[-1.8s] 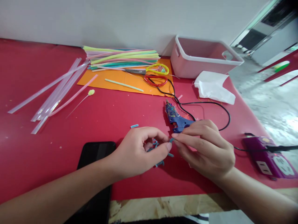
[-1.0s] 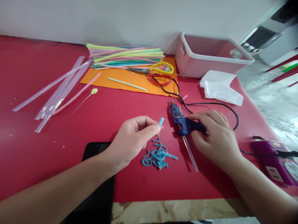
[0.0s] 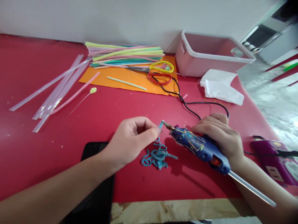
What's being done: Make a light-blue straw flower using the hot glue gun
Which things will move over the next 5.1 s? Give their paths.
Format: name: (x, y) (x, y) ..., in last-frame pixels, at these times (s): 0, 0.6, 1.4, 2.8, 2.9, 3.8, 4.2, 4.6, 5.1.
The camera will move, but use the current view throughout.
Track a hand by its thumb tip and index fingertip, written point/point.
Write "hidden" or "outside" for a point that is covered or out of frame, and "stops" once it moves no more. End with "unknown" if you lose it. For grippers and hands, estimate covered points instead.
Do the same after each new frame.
blue hot glue gun: (199, 147) (203, 151) (207, 154) (206, 151) (205, 151) (205, 154) (206, 155) (189, 125) (186, 124)
short light-blue straw piece: (161, 125) (164, 126) (165, 128) (163, 126) (163, 126) (165, 126) (165, 126) (167, 139) (156, 141)
left hand: (159, 130)/(153, 139) (160, 133)/(155, 139) (161, 137)/(156, 141) (161, 135)/(156, 140) (161, 135)/(157, 139) (162, 134)/(157, 139) (162, 134)/(156, 140) (160, 145)/(160, 149) (148, 134)/(153, 132)
right hand: (194, 139)/(191, 136) (197, 139)/(193, 137) (202, 142)/(195, 139) (200, 142)/(196, 137) (201, 139)/(196, 137) (199, 141)/(194, 140) (201, 143)/(195, 141) (202, 135)/(194, 121) (202, 133)/(191, 121)

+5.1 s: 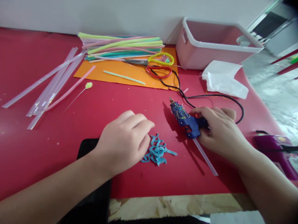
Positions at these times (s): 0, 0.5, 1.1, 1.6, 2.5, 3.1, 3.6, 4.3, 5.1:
blue hot glue gun: (185, 119) (183, 123) (176, 130) (173, 127) (173, 127) (173, 127) (173, 127) (179, 132) (220, 138)
short light-blue straw piece: hidden (138, 127) (165, 127) (173, 144) (169, 144) (168, 142) (170, 141) (169, 130) (156, 110)
left hand: (146, 130)/(151, 128) (134, 124)/(133, 127) (163, 131)/(155, 129) (169, 145)/(169, 145) (165, 147)/(166, 153) (164, 149)/(161, 153) (167, 148)/(164, 153) (166, 135)/(161, 139) (154, 116)/(152, 120)
right hand: (202, 128)/(191, 116) (201, 131)/(188, 119) (197, 129)/(182, 122) (177, 144)/(178, 145) (174, 140)/(176, 144) (172, 139)/(174, 143) (174, 139)/(177, 143) (189, 129)/(184, 125) (201, 135)/(207, 127)

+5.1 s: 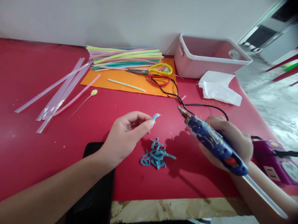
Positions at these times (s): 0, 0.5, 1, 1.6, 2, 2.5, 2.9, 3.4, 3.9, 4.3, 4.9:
blue hot glue gun: (214, 142) (200, 151) (202, 152) (202, 155) (204, 153) (202, 154) (203, 157) (213, 157) (210, 156) (213, 157) (206, 151)
short light-blue straw piece: (156, 116) (159, 122) (161, 125) (164, 127) (163, 128) (165, 127) (165, 128) (167, 129) (167, 131) stops
left hand: (155, 122)/(152, 125) (157, 126)/(154, 130) (159, 129)/(154, 135) (160, 132)/(157, 137) (161, 132)/(157, 137) (161, 132)/(157, 138) (160, 133)/(158, 138) (163, 134)/(160, 138) (165, 135)/(162, 139) (165, 135)/(162, 139) (163, 135)/(159, 141)
right hand: (198, 140)/(203, 132) (195, 143)/(192, 137) (194, 142)/(192, 139) (193, 145)/(190, 140) (197, 143)/(193, 141) (194, 145)/(191, 140) (193, 144)/(188, 143) (196, 144)/(196, 143) (195, 146)/(192, 143) (200, 141)/(196, 143) (197, 145)/(193, 137)

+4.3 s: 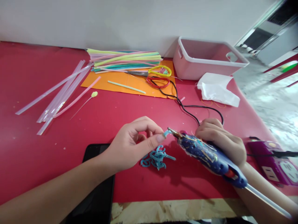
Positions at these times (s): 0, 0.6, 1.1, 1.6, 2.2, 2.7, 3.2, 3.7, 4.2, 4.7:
blue hot glue gun: (212, 158) (206, 151) (202, 139) (195, 137) (200, 139) (202, 137) (199, 148) (199, 150) (194, 149) (195, 152)
short light-blue straw piece: (167, 133) (165, 133) (163, 130) (159, 127) (164, 142) (161, 134) (158, 123) (159, 128) (157, 127) (161, 125)
left hand: (165, 137)/(162, 141) (164, 137)/(159, 142) (164, 138)/(157, 141) (164, 136)/(153, 135) (162, 146)/(157, 148) (160, 142)/(151, 147) (156, 125)/(148, 131) (156, 133)/(147, 139) (156, 130)/(148, 137) (159, 131)/(151, 136)
right hand: (200, 143)/(195, 144) (197, 146)/(193, 139) (193, 140)/(196, 133) (189, 139)/(190, 132) (192, 141)/(194, 134) (192, 140)/(196, 133) (197, 150)/(190, 137) (195, 147)/(189, 140) (191, 146)/(186, 139) (197, 156)/(184, 141)

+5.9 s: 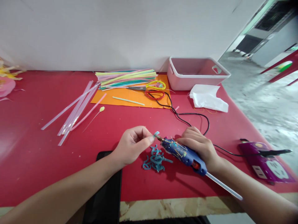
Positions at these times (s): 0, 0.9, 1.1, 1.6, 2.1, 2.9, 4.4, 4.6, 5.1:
blue hot glue gun: (184, 155) (185, 156) (188, 157) (186, 155) (185, 157) (214, 151) (225, 175) (224, 172) (199, 148)
short light-blue straw piece: (156, 134) (156, 134) (156, 134) (156, 135) (157, 135) (168, 152) (172, 155) (172, 152) (160, 137)
left hand: (154, 139)/(148, 143) (154, 139)/(148, 144) (155, 138)/(148, 144) (154, 138)/(148, 144) (154, 139)/(149, 144) (160, 158)/(160, 161) (175, 158)/(168, 164) (172, 156)/(165, 160) (156, 143)/(155, 148)
right hand: (181, 154)/(175, 147) (183, 155)/(176, 147) (186, 155)/(177, 147) (183, 152)/(177, 146) (182, 154)/(177, 147) (180, 146)/(185, 146) (180, 152)/(199, 165) (176, 156)/(192, 162) (184, 151)/(185, 143)

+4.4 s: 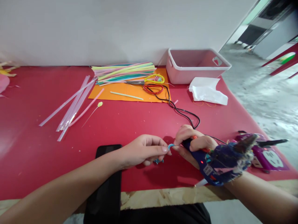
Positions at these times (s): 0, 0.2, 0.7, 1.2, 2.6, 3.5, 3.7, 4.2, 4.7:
blue hot glue gun: (221, 163) (221, 161) (196, 140) (197, 142) (194, 144) (193, 145) (192, 146) (190, 147) (195, 149)
short light-blue straw piece: (170, 146) (170, 144) (158, 130) (158, 131) (157, 128) (156, 126) stops
left hand: (172, 149)/(166, 155) (170, 147)/(163, 152) (154, 136)/(153, 141) (155, 136)/(156, 137) (155, 133)/(156, 133) (155, 132)/(155, 132) stops
right hand: (178, 144)/(197, 155) (174, 148)/(189, 152) (182, 143)/(183, 135) (181, 146)/(183, 138) (180, 145)/(181, 139) (180, 148)/(180, 140) (181, 150)/(180, 140) (181, 147)/(178, 140) (183, 148)/(181, 142)

